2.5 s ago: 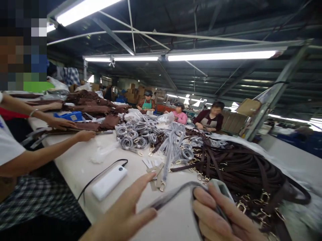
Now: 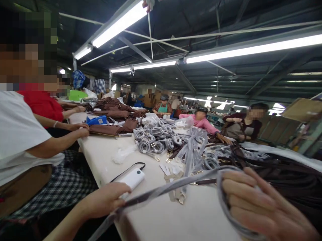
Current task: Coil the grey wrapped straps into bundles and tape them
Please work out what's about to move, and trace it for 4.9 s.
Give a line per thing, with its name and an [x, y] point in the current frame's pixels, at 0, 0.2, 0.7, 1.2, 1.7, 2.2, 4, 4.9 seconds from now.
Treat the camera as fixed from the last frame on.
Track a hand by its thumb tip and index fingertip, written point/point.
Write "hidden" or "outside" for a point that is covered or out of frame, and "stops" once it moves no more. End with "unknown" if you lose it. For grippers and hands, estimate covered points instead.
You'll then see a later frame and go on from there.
grey plastic-wrapped strap: [209, 177] [195, 191] [217, 185] [198, 183] outside [206, 229] [217, 218] [186, 232]
left hand: [128, 208]/[137, 199] [170, 210]/[167, 178] [195, 223]/outside [179, 217]/outside outside/[171, 236] [191, 240]/[191, 223] [204, 228]/outside outside
right hand: [232, 176]/[239, 194] [207, 174]/[205, 186] [234, 165]/[218, 168] [194, 178]/[188, 179] outside [212, 208]/outside unknown

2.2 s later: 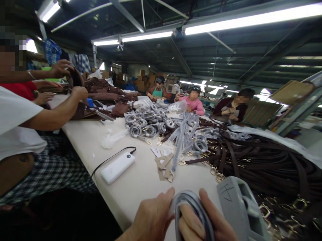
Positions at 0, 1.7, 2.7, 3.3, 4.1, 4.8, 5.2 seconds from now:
grey plastic-wrapped strap: [191, 209] [203, 200] [172, 212] [174, 193] [173, 178] [171, 183] [167, 181]
left hand: [175, 217]/[177, 202] [190, 212]/[190, 232] [178, 236]/[179, 235] [159, 199]/[157, 187] [168, 193]/[167, 173] [170, 197]/[172, 195] [168, 196]/[169, 192]

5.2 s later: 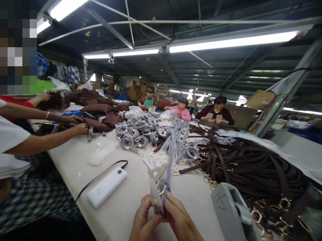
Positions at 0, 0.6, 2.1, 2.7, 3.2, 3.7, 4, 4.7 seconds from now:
grey plastic-wrapped strap: [160, 197] [152, 193] hidden [131, 182] [144, 179] [164, 189] [165, 193] [163, 192]
brown cardboard strip: hidden hidden hidden [157, 157] [159, 192] [173, 202] [175, 203] [181, 199]
left hand: [162, 214]/[163, 209] [152, 200]/[154, 199] unknown
right hand: [163, 197]/[156, 204] [160, 210]/[153, 215] [156, 178]/[152, 179] [157, 159]/[158, 163] [158, 191]/[164, 198] [169, 198]/[175, 210] [174, 201]/[179, 210] [181, 196]/[186, 209]

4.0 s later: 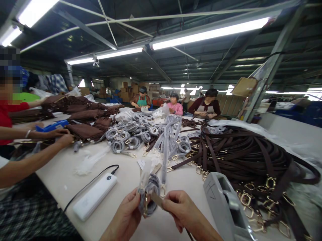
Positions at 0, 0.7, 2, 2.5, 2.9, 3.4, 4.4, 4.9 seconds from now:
grey plastic-wrapped strap: [148, 195] [149, 193] [154, 204] [154, 206] [152, 200] stops
left hand: [144, 192]/[149, 195] [141, 189]/[147, 186] [152, 195]/[159, 195] [154, 190]/[158, 200] [147, 183]/[156, 191] [151, 197]/[155, 198] [149, 194]/[155, 191] [150, 194]/[155, 195]
right hand: [159, 201]/[166, 209] [164, 195]/[170, 208] [154, 213]/[150, 217] [153, 207]/[151, 204] [151, 215]/[147, 205] [150, 216]/[148, 212] [160, 196]/[155, 186] [158, 193]/[153, 193]

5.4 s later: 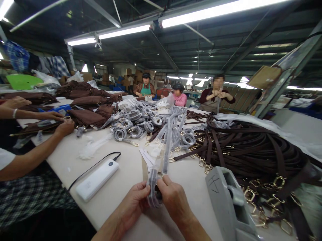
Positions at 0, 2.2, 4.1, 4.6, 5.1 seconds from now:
grey plastic-wrapped strap: [155, 190] [145, 181] hidden [137, 176] [144, 182]
left hand: [154, 185]/[159, 185] [149, 187]/[151, 183] unknown
right hand: [160, 182]/[159, 191] [163, 192]/[163, 191] unknown

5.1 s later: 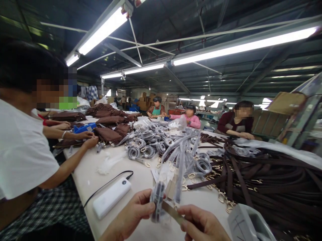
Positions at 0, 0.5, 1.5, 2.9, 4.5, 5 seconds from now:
grey plastic-wrapped strap: [158, 202] [168, 204] [167, 211] [170, 212] [167, 209] [174, 217]
brown cardboard strip: [173, 213] [176, 223] hidden [171, 228] hidden hidden
left hand: [159, 207]/[165, 198] [168, 219]/[173, 214] [168, 231]/[171, 225] [164, 236]/[170, 220] [170, 236]/[174, 239] [175, 228]/[174, 232]
right hand: [176, 224]/[173, 219] [175, 237]/[169, 224] [170, 234]/[169, 236] [173, 221]/[166, 223] [172, 222]/[171, 234] [179, 215]/[175, 222]

